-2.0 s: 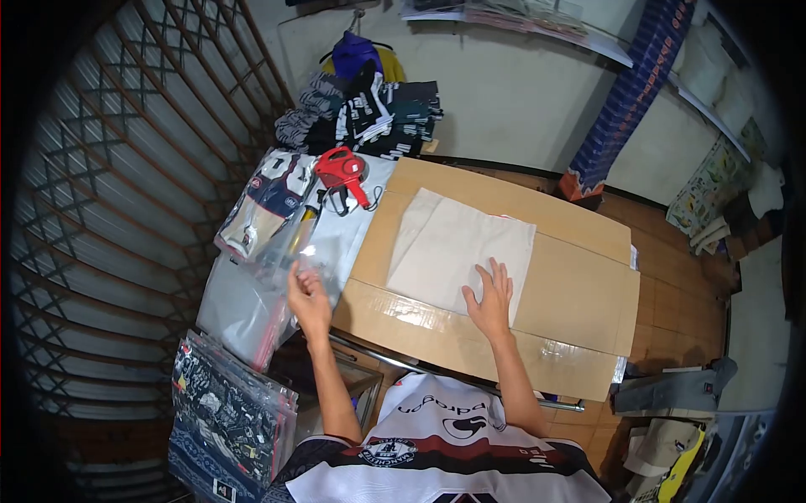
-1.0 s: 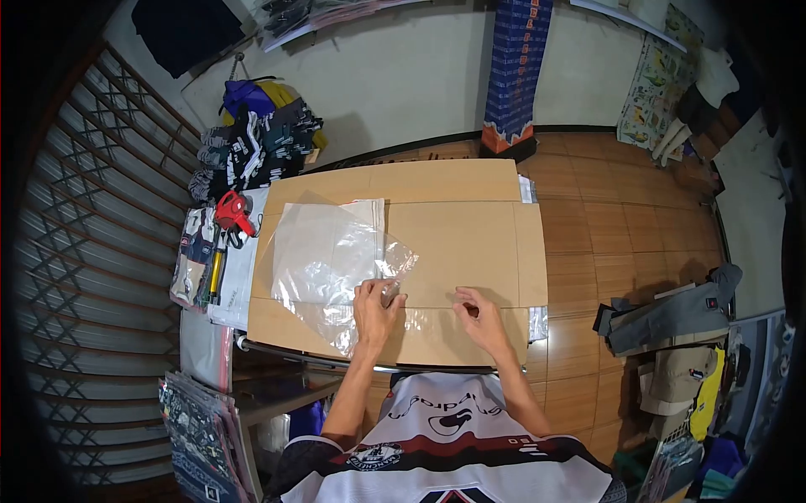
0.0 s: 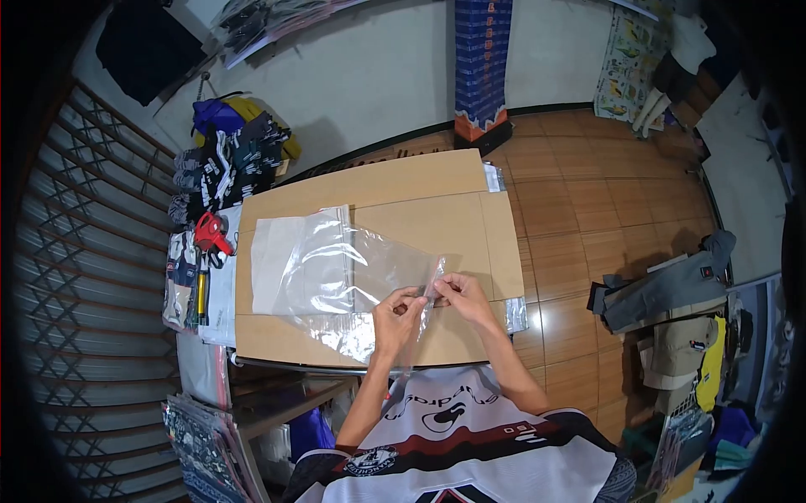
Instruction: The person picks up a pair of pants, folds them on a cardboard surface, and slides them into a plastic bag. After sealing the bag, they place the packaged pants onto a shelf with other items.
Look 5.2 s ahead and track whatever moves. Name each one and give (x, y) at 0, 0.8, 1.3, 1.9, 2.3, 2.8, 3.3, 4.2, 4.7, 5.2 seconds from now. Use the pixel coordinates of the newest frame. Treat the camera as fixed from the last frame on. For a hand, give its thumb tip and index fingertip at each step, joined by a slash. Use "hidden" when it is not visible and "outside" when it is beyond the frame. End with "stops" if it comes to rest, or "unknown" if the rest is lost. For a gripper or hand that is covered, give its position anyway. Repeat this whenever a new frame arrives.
clear plastic zip bag: (361, 290) (387, 272) (401, 268) (540, 224) (561, 240) (539, 236) (508, 238) (455, 251) (438, 256) (424, 258)
left hand: (422, 299)/(417, 292) (425, 287)/(418, 284) (471, 331)/(454, 295) (473, 253)/(479, 239) (516, 191)/(510, 184) (512, 186)/(504, 180) (483, 185)/(479, 182) (377, 206)/(379, 202) (351, 212)/(355, 198) (328, 245)/(329, 223)
right hand: (436, 281)/(433, 286) (476, 289)/(478, 290) (493, 275)/(494, 269) (588, 284)/(590, 283) (548, 291)/(558, 293) (530, 292)/(541, 293) (503, 304)/(513, 302) (387, 319)/(393, 322) (376, 315)/(384, 312) (378, 269)/(385, 270)

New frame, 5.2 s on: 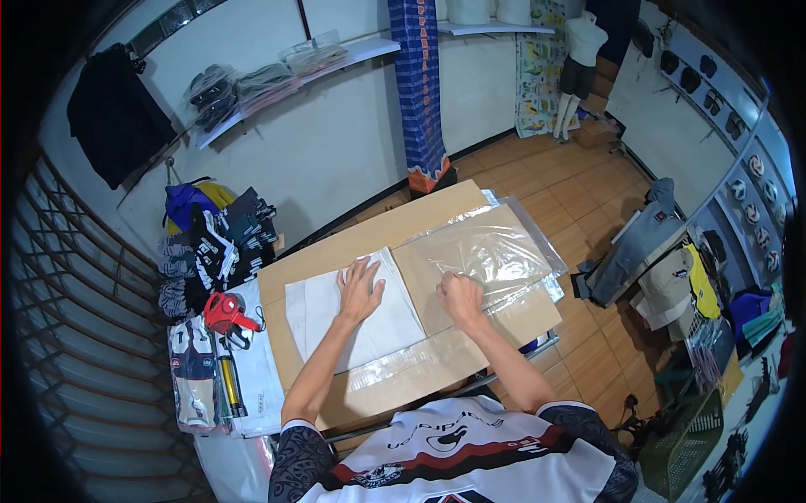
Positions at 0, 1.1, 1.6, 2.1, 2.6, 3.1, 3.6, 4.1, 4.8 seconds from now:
folded beige pants: (353, 312) (384, 296) (387, 294) (400, 295) (400, 295) (409, 291) (430, 280) (446, 277) (498, 256)
clear plastic zip bag: (479, 262) (489, 258) (489, 255) (490, 257) (489, 256) (488, 257) (488, 257) (495, 258) (500, 255)
left hand: (382, 284)/(376, 264) (433, 320)/(433, 298) (437, 331)/(438, 311) (432, 316)/(430, 293) (388, 327)/(361, 305) (407, 329)/(383, 302) (429, 318)/(404, 292) (405, 340)/(392, 297) (464, 314)/(451, 272)
right hand: (442, 285)/(447, 285) (459, 327)/(463, 317) (453, 326)/(459, 314) (451, 320)/(455, 319) (451, 320)/(454, 320) (449, 319)/(453, 319) (450, 321)/(453, 323) (475, 322)/(480, 323) (516, 310)/(519, 312)

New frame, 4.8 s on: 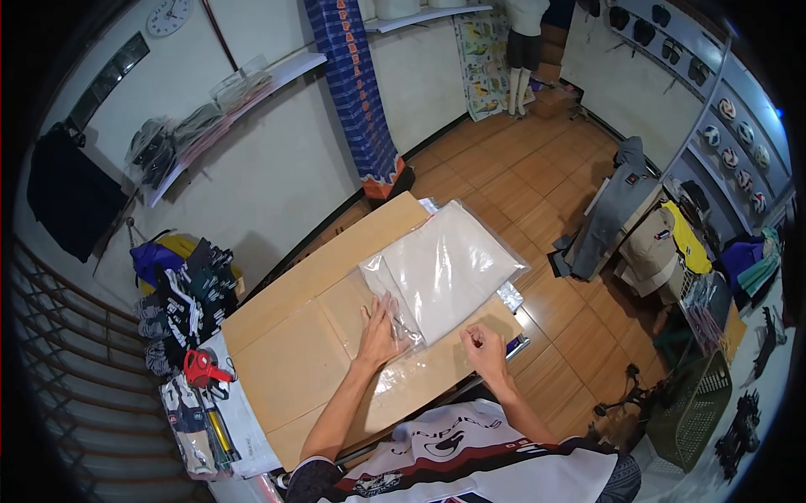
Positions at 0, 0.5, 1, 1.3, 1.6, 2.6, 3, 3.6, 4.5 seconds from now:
folded beige pants: (442, 273) (449, 264) (445, 267) (461, 256) (508, 210) (420, 269) (408, 295) (417, 292) (420, 304)
clear plastic zip bag: (442, 273) (444, 267) (438, 273) (454, 262) (500, 215) (423, 279) (414, 305) (422, 299) (424, 312)
left hand: (413, 341)/(392, 300) (401, 324)/(367, 304) (387, 362)/(377, 357) (387, 362)/(380, 358) (387, 361)/(379, 358) (396, 366)/(393, 367) (405, 386)/(399, 387) (432, 371)/(416, 367) (392, 391)/(385, 386)
right hand: (464, 333)/(469, 334) (514, 268)/(520, 264) (487, 246)/(484, 247) (499, 232)/(496, 229) (538, 183)/(536, 179) (429, 222)/(419, 212) (400, 241)/(390, 226) (502, 328)/(509, 308) (502, 337)/(501, 342)

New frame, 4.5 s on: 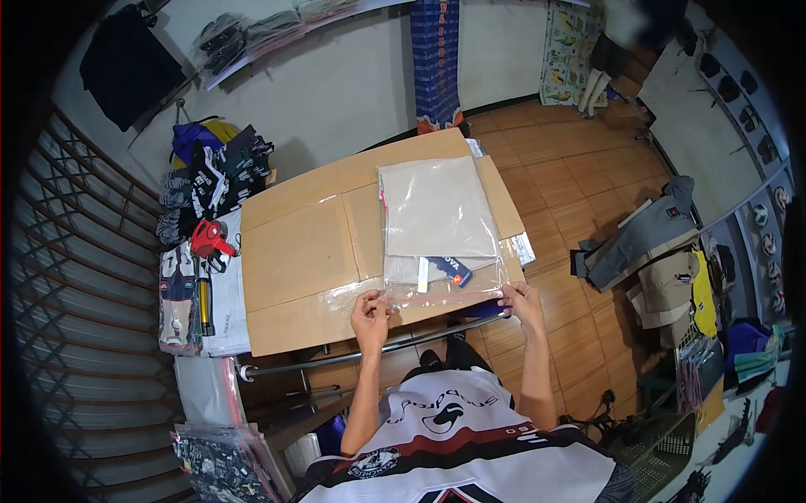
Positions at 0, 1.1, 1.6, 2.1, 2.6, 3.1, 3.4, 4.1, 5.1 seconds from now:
folded beige pants: (438, 223) (439, 245) stops
clear plastic zip bag: (440, 231) (441, 255) stops
left hand: (383, 298)/(378, 292) (389, 329)/(379, 324) (393, 329)/(382, 322) (400, 329)/(388, 320) (407, 329)/(401, 318) (408, 327)/(404, 319) (412, 327)/(407, 319) (418, 327)/(413, 318) (429, 324)/(423, 311)
right hand: (505, 283)/(502, 289) (510, 305)/(506, 311) (502, 308)/(500, 314) (498, 309)/(496, 316) (491, 310)/(489, 316) (487, 310)/(484, 318) (482, 313)/(479, 319) (476, 314)/(472, 320) (467, 315)/(464, 324)

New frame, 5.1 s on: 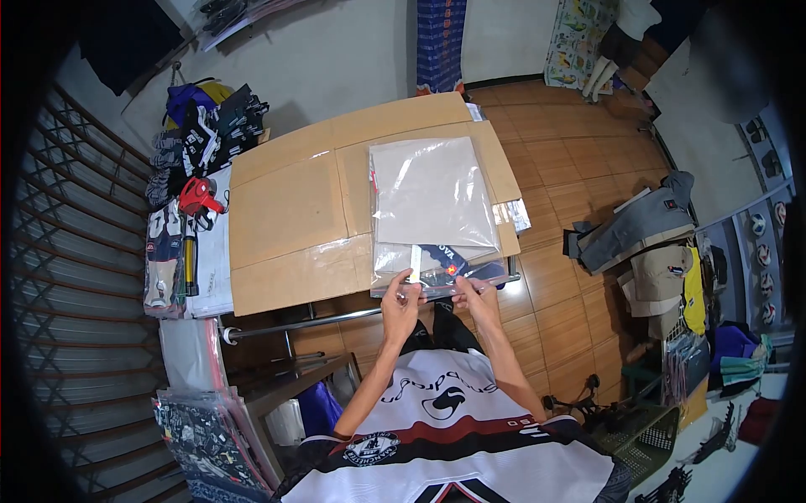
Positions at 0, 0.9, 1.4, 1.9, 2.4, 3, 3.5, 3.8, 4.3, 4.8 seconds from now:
folded beige pants: (432, 206) (432, 207) (433, 206) (434, 204) (476, 221) (623, 218) (615, 150) (579, 91) (511, 40) outside
clear plastic zip bag: (435, 218) (434, 217) (435, 217) (436, 218) (478, 232) (622, 227) (616, 157) (582, 96) (515, 43) outside
left hand: (418, 285)/(412, 271) (424, 286)/(418, 275) (376, 292)/(368, 287) (381, 266)/(362, 250) (424, 232)/(412, 235) (606, 213)/(604, 206) (601, 139)/(599, 137) (564, 84)/(561, 82) (497, 41)/(494, 40) outside
right hand: (459, 277)/(455, 287) (450, 280)/(448, 290) (497, 275)/(489, 284) (496, 253)/(510, 246) (531, 249)/(524, 235) (646, 250)/(641, 240) (638, 171)/(634, 165) (605, 107)/(600, 101) (536, 43)/(528, 39) outside

